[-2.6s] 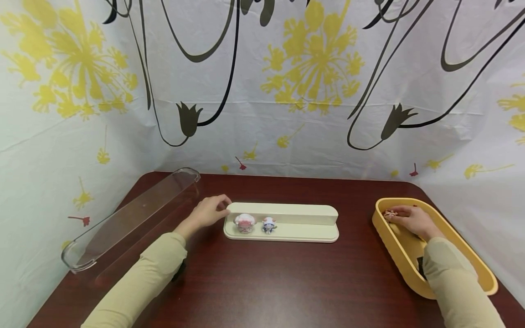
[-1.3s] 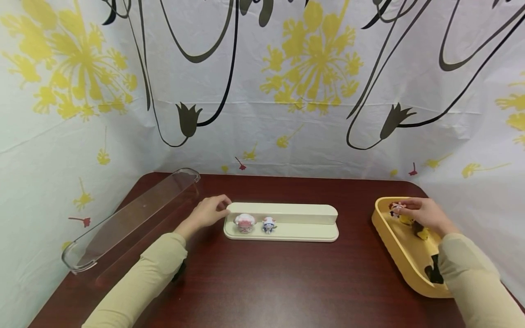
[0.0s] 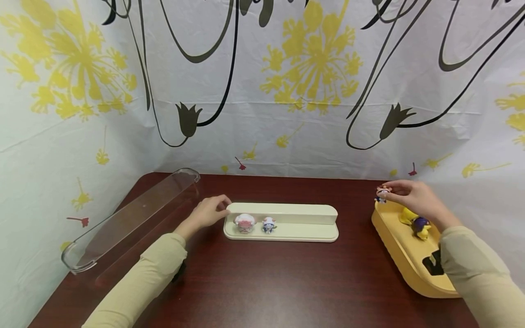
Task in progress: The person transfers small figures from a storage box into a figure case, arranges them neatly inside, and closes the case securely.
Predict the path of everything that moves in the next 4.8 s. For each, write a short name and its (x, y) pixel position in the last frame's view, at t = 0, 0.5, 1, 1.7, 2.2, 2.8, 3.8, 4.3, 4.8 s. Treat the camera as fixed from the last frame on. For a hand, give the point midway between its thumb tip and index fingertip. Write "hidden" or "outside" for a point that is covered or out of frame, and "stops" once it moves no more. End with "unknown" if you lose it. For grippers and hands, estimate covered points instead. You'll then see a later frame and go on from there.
small figure with red-orange hair: (382, 194) (365, 195) (345, 200) (320, 210) (305, 218) (292, 226) (288, 225) stops
right hand: (386, 192) (368, 193) (348, 198) (324, 207) (309, 216) (297, 224) (292, 224) stops

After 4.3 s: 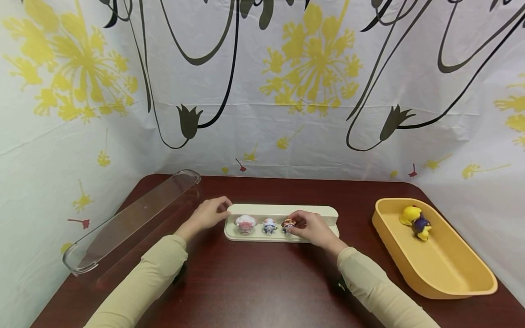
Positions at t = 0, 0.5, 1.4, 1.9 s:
right hand: (292, 225) (293, 225) (309, 214) (341, 191)

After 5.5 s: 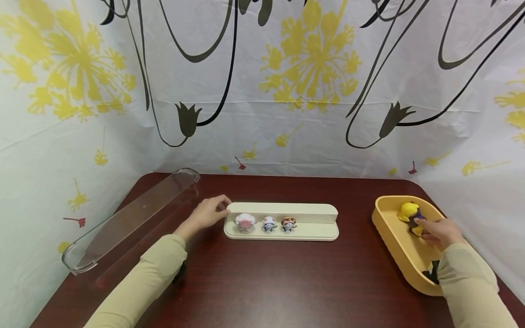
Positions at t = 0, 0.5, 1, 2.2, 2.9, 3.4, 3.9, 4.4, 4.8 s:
purple and yellow figure: hidden hidden (414, 223) (410, 203) (370, 192) (347, 195) (330, 205) (317, 215) (310, 220)

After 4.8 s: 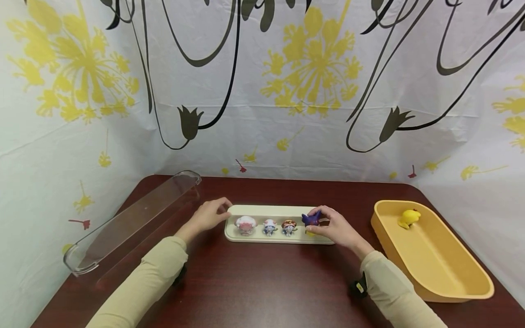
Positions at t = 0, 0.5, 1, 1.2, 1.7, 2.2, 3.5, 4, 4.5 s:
right hand: (313, 222) (310, 223) (311, 223) (311, 223) (313, 224) (314, 225) (330, 212) (364, 187) (401, 185)

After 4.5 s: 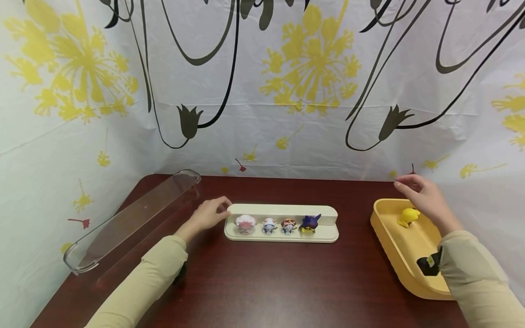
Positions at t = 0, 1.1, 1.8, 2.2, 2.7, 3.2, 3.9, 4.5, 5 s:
yellow-headed figure: (409, 216) (407, 217) (408, 217) (408, 217) (408, 219) (407, 220) (406, 220) (404, 212) (397, 201)
right hand: (400, 183) (416, 207) (415, 212) (414, 213) (414, 215) (412, 216) (409, 215) (409, 208) (403, 197)

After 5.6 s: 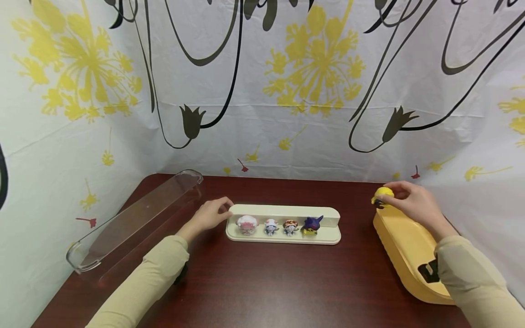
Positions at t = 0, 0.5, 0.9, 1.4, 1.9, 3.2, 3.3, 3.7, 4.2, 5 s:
yellow-headed figure: (382, 197) (366, 197) (354, 202) (342, 213) (334, 223) (329, 226) stops
left hand: (238, 210) (237, 211) (238, 211) (237, 211) (237, 210) (238, 210) (238, 210) (238, 210) (238, 211) (234, 199)
right hand: (388, 193) (370, 194) (357, 199) (343, 210) (336, 220) (331, 224) (331, 224) (335, 220) (353, 210) (348, 231)

